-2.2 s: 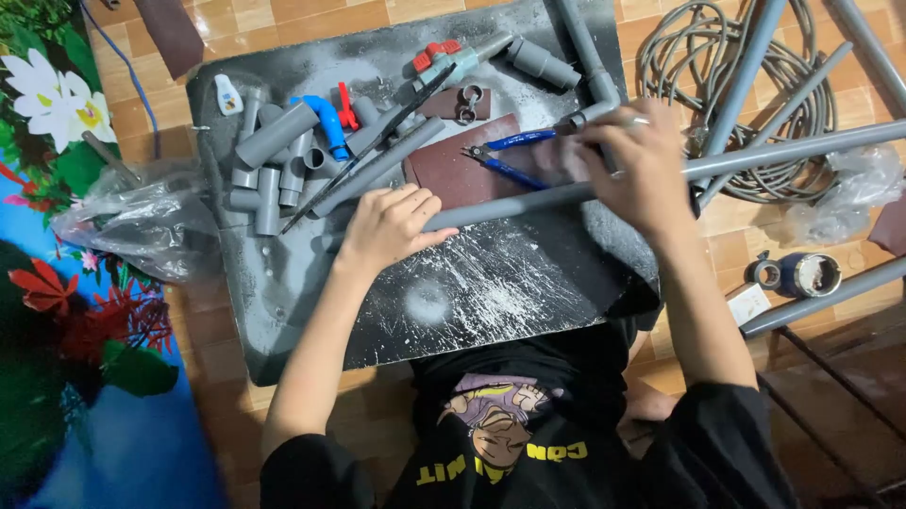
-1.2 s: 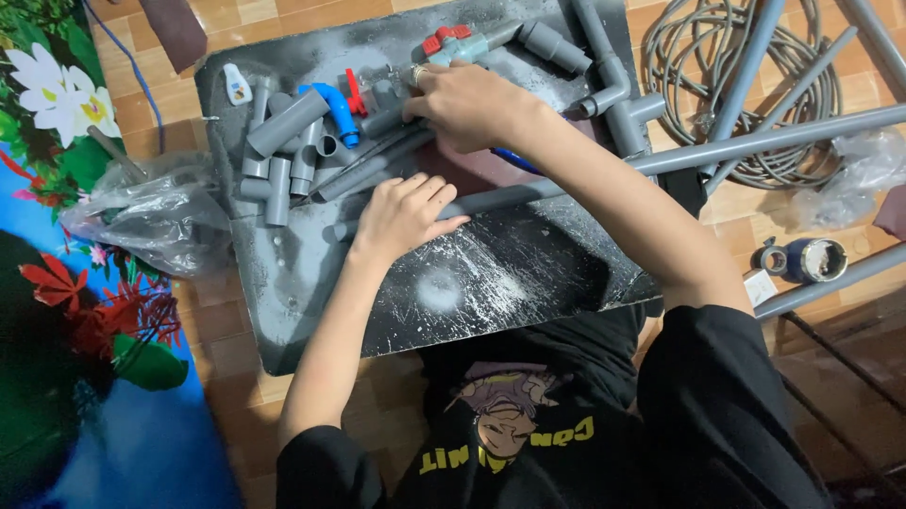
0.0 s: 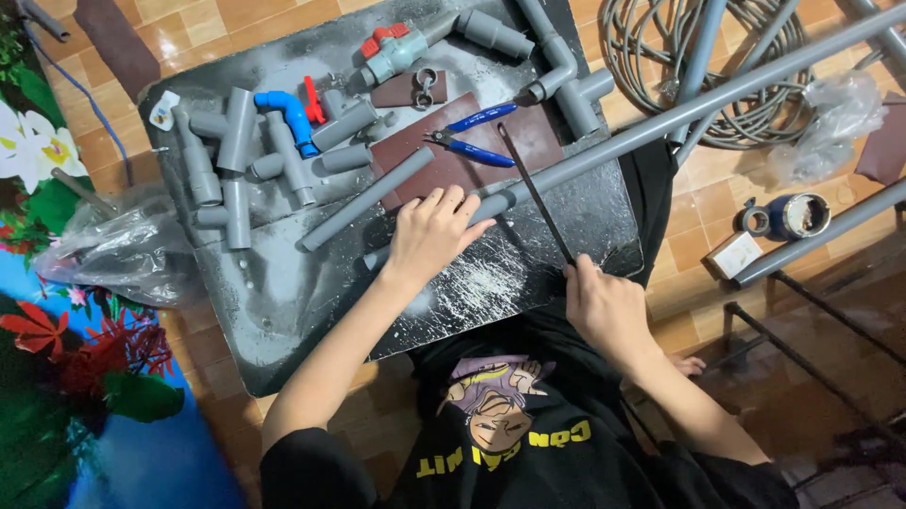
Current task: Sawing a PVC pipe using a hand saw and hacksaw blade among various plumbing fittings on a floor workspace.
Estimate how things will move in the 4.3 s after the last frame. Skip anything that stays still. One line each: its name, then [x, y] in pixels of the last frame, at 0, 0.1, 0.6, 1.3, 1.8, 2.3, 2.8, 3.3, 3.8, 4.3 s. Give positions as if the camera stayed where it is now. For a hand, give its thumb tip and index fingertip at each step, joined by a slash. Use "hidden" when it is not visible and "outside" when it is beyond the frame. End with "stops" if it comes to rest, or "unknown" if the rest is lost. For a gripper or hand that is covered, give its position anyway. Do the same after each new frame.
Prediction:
long gray PVC pipe: [637, 136] [639, 136] [636, 135] [631, 136] [619, 136] [615, 141] [613, 140] [614, 139] [616, 134] [613, 126]
black hacksaw blade: [542, 206] [538, 218] [528, 226] [523, 209] [526, 224] [511, 191] [527, 220] [509, 186] [524, 218] [514, 203]
left hand: [491, 216]/[467, 202] [493, 217]/[466, 204] [478, 223]/[464, 203] [479, 226]/[467, 202] [478, 225]/[465, 201] [481, 227]/[468, 202] [479, 223]/[468, 198] [477, 222]/[465, 199] [474, 220]/[462, 197] [470, 209]/[457, 184]
right hand: [571, 273]/[581, 278] [567, 278]/[577, 283] [569, 295]/[541, 242] [563, 285]/[536, 225] [567, 303]/[537, 243] [547, 271]/[522, 212] [566, 302]/[538, 241] [548, 263]/[524, 207] [561, 297]/[536, 237] [554, 283]/[527, 223]

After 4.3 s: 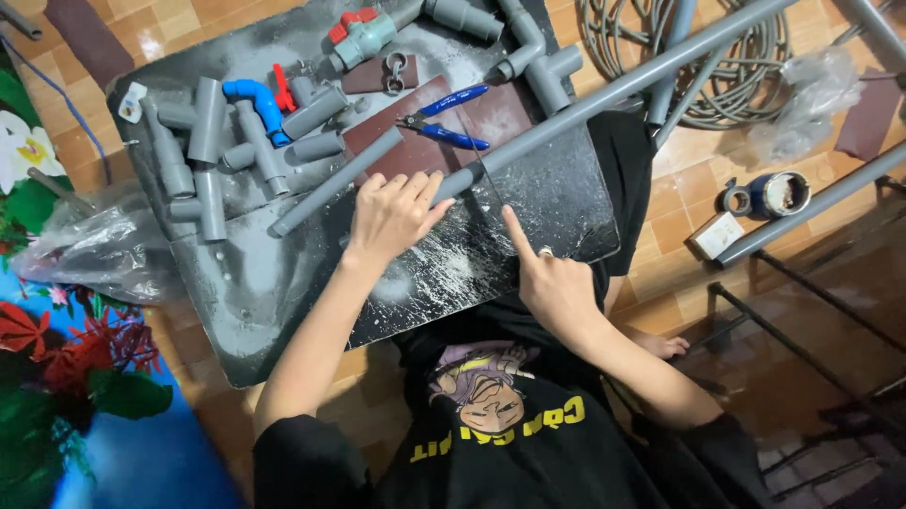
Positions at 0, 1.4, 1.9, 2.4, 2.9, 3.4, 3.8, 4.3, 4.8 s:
long gray PVC pipe: [589, 106] [595, 100] [601, 92] [602, 95] [607, 91] [607, 90] [606, 91] [606, 95] [602, 99]

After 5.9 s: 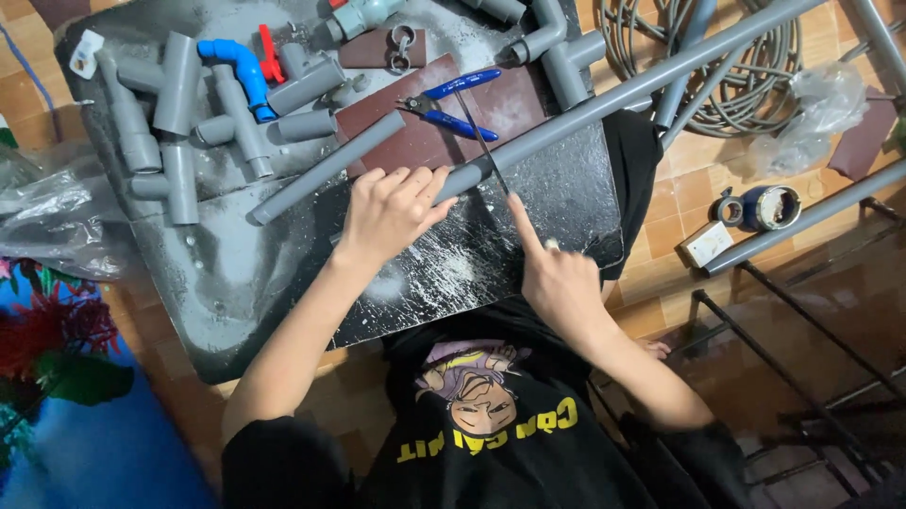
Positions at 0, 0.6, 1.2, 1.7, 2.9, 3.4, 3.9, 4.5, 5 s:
black hacksaw blade: [498, 175] [482, 143] [515, 162] [513, 185] [487, 158] [497, 171] [500, 179] [508, 195] [505, 189]
right hand: [541, 262]/[511, 196] [526, 227]/[494, 164] [535, 226]/[537, 208] [546, 257]/[528, 200] [533, 243]/[502, 178] [541, 257]/[511, 196] [544, 259]/[514, 196] [553, 278]/[522, 217] [525, 236]/[542, 240]

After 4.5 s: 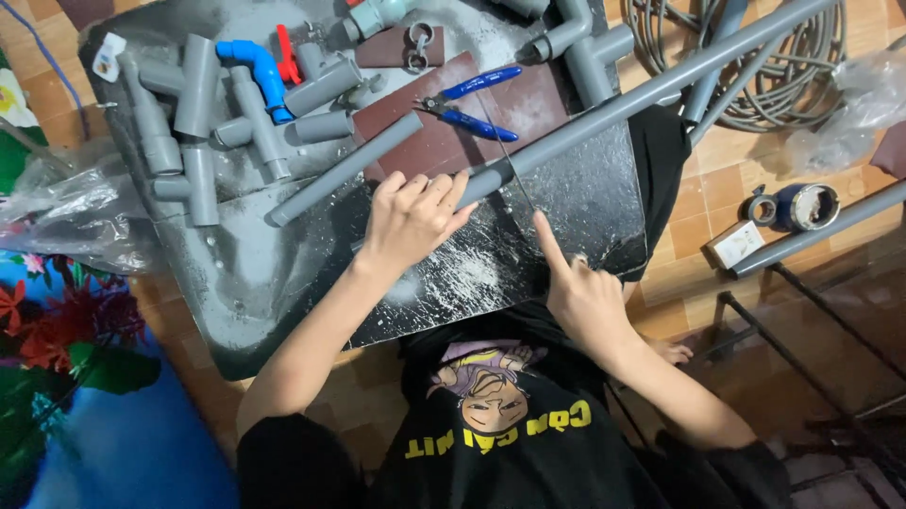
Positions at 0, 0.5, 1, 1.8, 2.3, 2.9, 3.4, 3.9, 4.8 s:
long gray PVC pipe: [623, 106] [626, 110] [623, 104] [622, 109] [627, 107] [629, 110] [636, 114] [626, 115] [607, 129]
black hacksaw blade: [524, 194] [522, 188] [526, 198] [526, 189] [504, 160] [526, 192] [515, 167] [525, 215] [518, 220]
left hand: [472, 200]/[461, 172] [473, 202]/[463, 174] [474, 201]/[459, 175] [470, 197]/[460, 169] [473, 200]/[461, 174] [475, 198]/[460, 171] [481, 208]/[467, 177] [480, 211]/[462, 178] [477, 218]/[453, 191]
right hand: [569, 279]/[538, 216] [541, 236]/[558, 240] [556, 271]/[568, 278] [562, 255]/[578, 266] [535, 217]/[548, 226] [562, 261]/[575, 270] [540, 229]/[552, 241] [557, 277]/[569, 287] [556, 288]/[559, 289]

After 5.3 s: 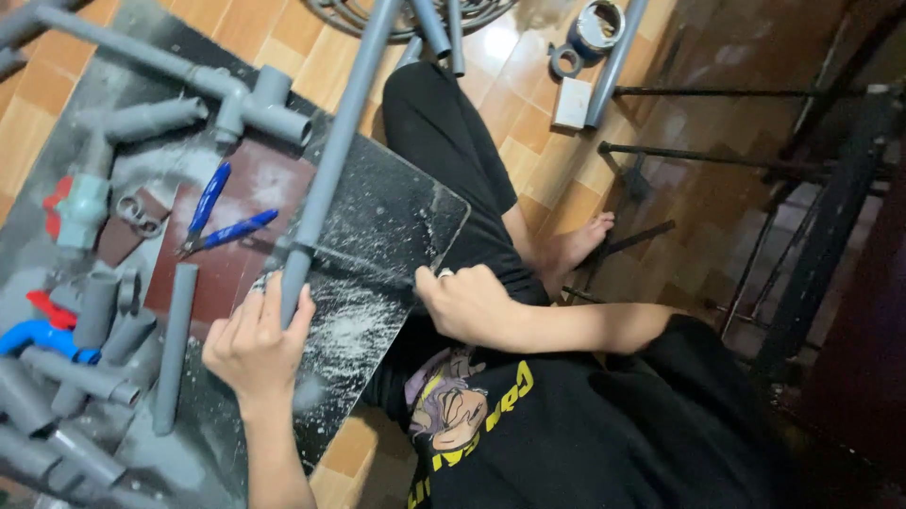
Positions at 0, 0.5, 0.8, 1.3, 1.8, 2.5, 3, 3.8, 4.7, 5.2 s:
long gray PVC pipe: [340, 141] [343, 141] [342, 134] [331, 125] [315, 130] [323, 126] [323, 121] [313, 128] [319, 125] [308, 128]
black hacksaw blade: [362, 270] [340, 258] [308, 245] [315, 234] [339, 239] [338, 235] [333, 232] [321, 229] [339, 233] [370, 246]
left hand: [303, 281]/[275, 276] [304, 285]/[278, 277] [302, 285]/[276, 278] [300, 287]/[272, 274] [291, 288]/[267, 271] [301, 282]/[271, 270] [301, 279]/[274, 267] [296, 284]/[270, 271] [296, 292]/[272, 274] [287, 292]/[263, 278]
right hand: [432, 291]/[437, 290] [410, 280]/[415, 284] [389, 264]/[394, 268] [379, 260]/[395, 255] [399, 266]/[419, 262] [389, 271]/[412, 265] [396, 260]/[409, 252] [384, 258]/[396, 247] [399, 269]/[408, 251] [429, 272]/[449, 269]

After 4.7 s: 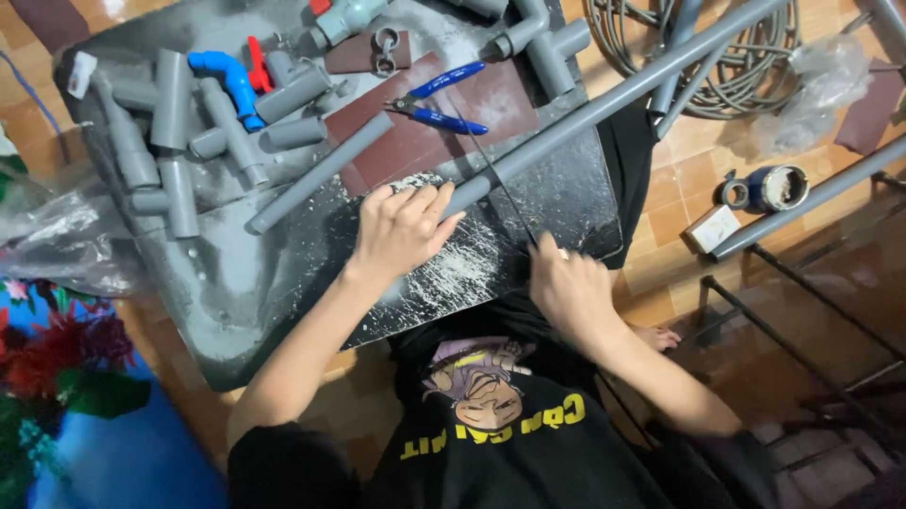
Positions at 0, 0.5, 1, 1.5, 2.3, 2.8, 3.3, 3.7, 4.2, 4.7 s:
long gray PVC pipe: [600, 106] [593, 102] [576, 93] [566, 115] [526, 152] [539, 139] [528, 153] [533, 152] [535, 153] [520, 156]
black hacksaw blade: [507, 192] [525, 220] [506, 197] [566, 66] [517, 62] outside [426, 74] [422, 71] [423, 74] [348, 157]
gray PVC pipe assembly with elbow and tee: [537, 20] [537, 20] [537, 20] [537, 20] [537, 20] [537, 20] [537, 20] [537, 20] outside outside
left hand: [461, 214]/[448, 185] [456, 208]/[442, 183] [435, 205]/[415, 187] [369, 225]/[347, 206] [358, 237]/[349, 209] [369, 230]/[357, 201] stops
right hand: [533, 255]/[548, 247] [558, 276]/[575, 285] [537, 244]/[555, 265] [543, 133]/[591, 109] [524, 172]/[562, 145] [519, 88]/[568, 10] [465, 38]/[513, 9] [482, 36]/outside [495, 28]/outside [403, 55]/[380, 21]

